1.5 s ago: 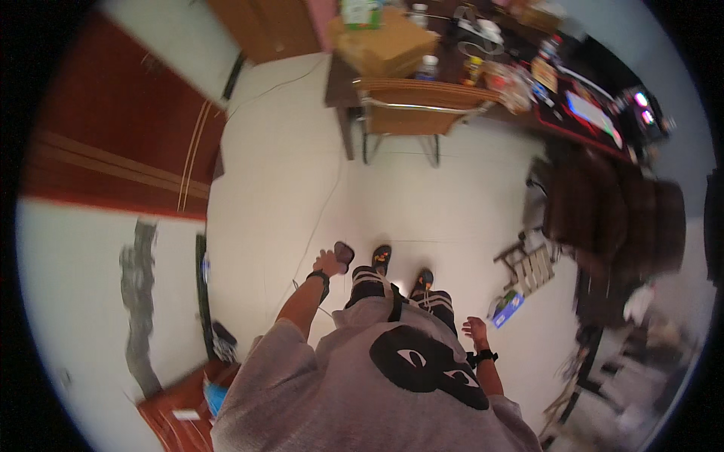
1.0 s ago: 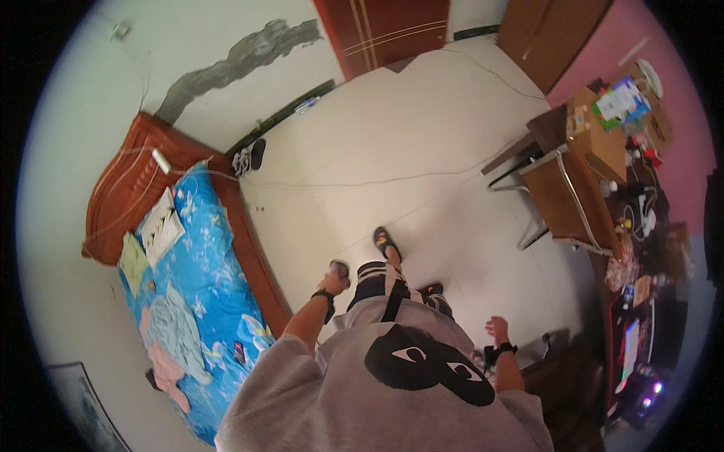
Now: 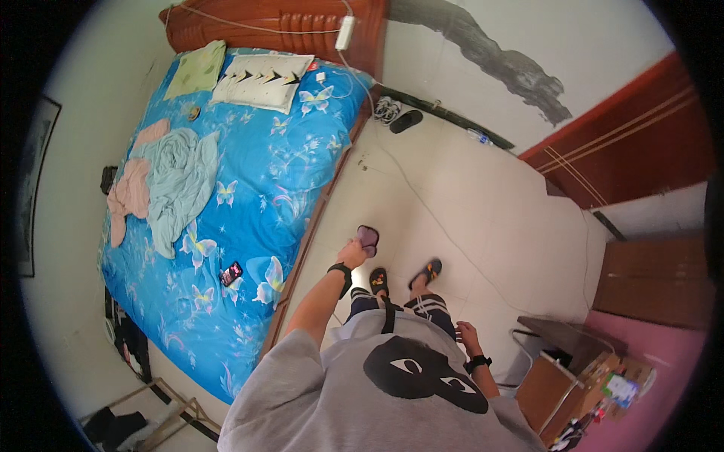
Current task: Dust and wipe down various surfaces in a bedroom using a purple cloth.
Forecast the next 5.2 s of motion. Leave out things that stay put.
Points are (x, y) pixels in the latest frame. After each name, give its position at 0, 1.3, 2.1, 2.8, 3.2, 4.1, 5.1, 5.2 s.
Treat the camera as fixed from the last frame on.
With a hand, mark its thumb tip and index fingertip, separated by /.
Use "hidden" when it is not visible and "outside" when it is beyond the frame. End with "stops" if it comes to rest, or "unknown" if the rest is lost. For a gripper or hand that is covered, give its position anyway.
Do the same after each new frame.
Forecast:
purple cloth with black trim: (368, 240) (307, 103) outside outside outside outside outside outside
white pillow with black arrow pattern: (261, 80) (261, 80) (261, 80) (261, 80) (261, 80) (267, 84) (191, 169) (197, 193)
left hand: (366, 251)/(359, 243) (308, 113)/(304, 106) (269, 121)/(269, 123) (310, 83)/(306, 93) (302, 91)/(302, 98) (273, 108)/(273, 115) (212, 214)/(213, 220) (233, 240)/(240, 247)
right hand: (460, 326)/(456, 324) (311, 101)/(312, 104) outside outside outside outside outside outside

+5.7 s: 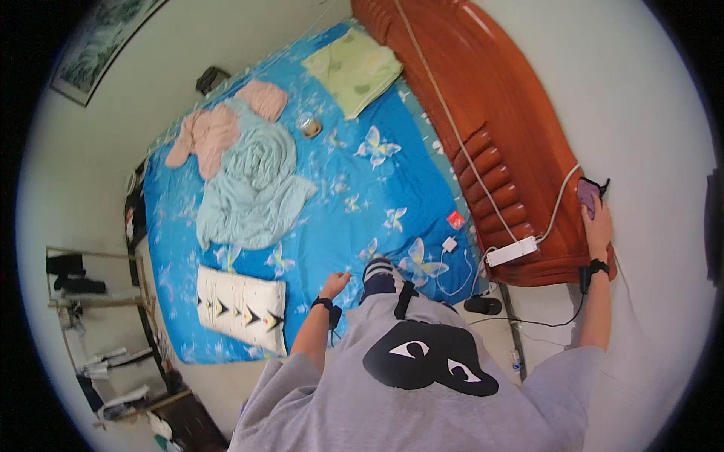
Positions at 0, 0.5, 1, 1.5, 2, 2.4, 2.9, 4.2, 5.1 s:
purple cloth with black trim: (589, 194) (594, 213) (600, 236) (596, 235) (612, 257) (586, 209) (579, 219) (339, 319) (291, 418)
left hand: (346, 275)/(344, 278) (335, 275)/(335, 281) (348, 282)/(349, 285) (344, 307)/(342, 306) (349, 285)/(349, 288) (343, 289)/(342, 293) (345, 286)/(344, 289) (321, 344)/(307, 329) (295, 427)/(293, 427)
right hand: (585, 207)/(593, 193) (586, 226)/(601, 210) (596, 249)/(604, 233) (592, 251)/(603, 238) (603, 266)/(616, 259) (577, 212)/(587, 199) (569, 224)/(577, 206) (341, 316)/(335, 313) (286, 324)/(298, 324)

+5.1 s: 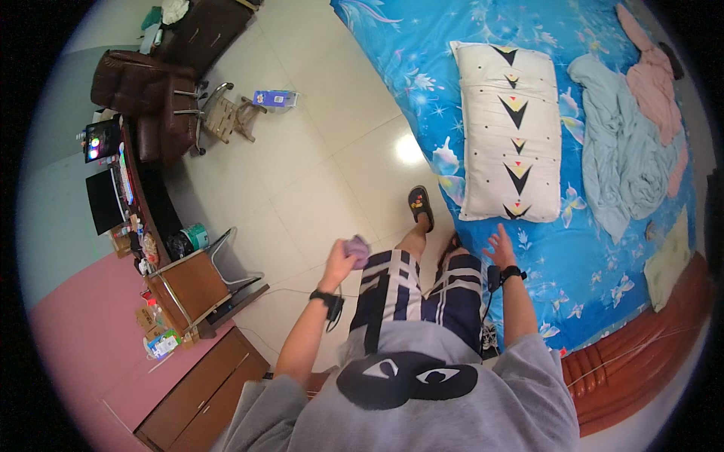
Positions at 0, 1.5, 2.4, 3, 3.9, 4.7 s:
purple cloth with black trim: (356, 251) (380, 266) (386, 267) (392, 267) stops
white pillow with black arrow pattern: (509, 131) (528, 86) (526, 74) (527, 72) (526, 73) (519, 74)
left hand: (346, 265)/(341, 257) (378, 269)/(373, 261) (385, 272)/(382, 264) (390, 271)/(387, 264) stops
right hand: (505, 221)/(497, 224) (517, 157)/(516, 162) (499, 135)/(527, 143) (500, 139)/(521, 135) stops

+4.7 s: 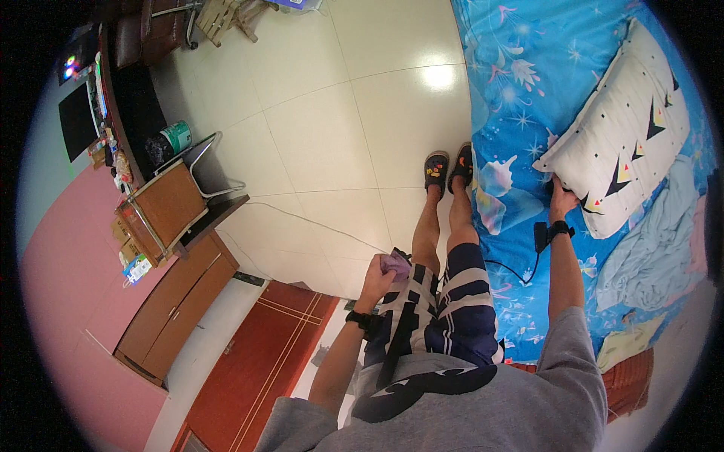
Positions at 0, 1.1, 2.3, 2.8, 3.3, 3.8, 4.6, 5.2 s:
white pillow with black arrow pattern: (619, 131) (621, 135) (619, 144) (618, 146) stops

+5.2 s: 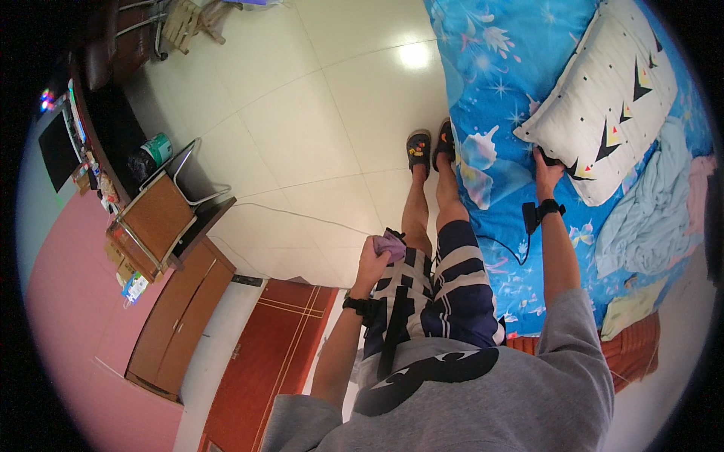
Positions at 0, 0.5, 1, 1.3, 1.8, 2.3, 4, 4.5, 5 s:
purple cloth with black trim: (390, 246) (377, 247) (322, 240) (299, 215) (233, 145) (196, 72) hidden hidden hidden
white pillow with black arrow pattern: (603, 104) (616, 98) (623, 101) stops
left hand: (386, 252)/(382, 240) (372, 252)/(367, 241) (320, 242)/(312, 235) (294, 217)/(286, 212) (226, 146)/(226, 145) (194, 64)/(201, 65) unknown
right hand: (533, 149)/(556, 153) (555, 153)/(559, 148) (525, 198)/(524, 192) (502, 173)/(502, 163) (376, 16)/(383, 20) outside unknown

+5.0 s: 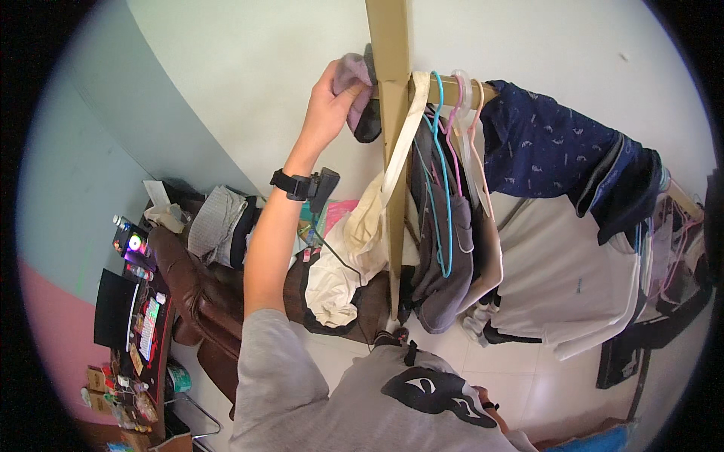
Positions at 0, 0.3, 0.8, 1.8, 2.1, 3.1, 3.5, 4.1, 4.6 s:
purple cloth with black trim: (358, 90) (309, 93) (375, 169) (404, 88) (391, 151) (405, 207) (372, 328) (423, 334) (566, 379)
left hand: (356, 82)/(353, 62) (301, 94)/(307, 78) (389, 164)/(387, 156) (401, 117)/(426, 72) (398, 179)/(413, 146) (390, 230)/(401, 201) (366, 324)/(368, 316) (426, 340)/(419, 335) (561, 375)/(566, 370)
right hand: (469, 387)/(469, 385) (470, 387)/(469, 386) (470, 365)/(469, 365) (468, 370)/(466, 372) (465, 377)/(465, 376) (469, 381)/(472, 380) (475, 373)/(472, 374) (515, 397)/(512, 395) (564, 409)/(564, 405)

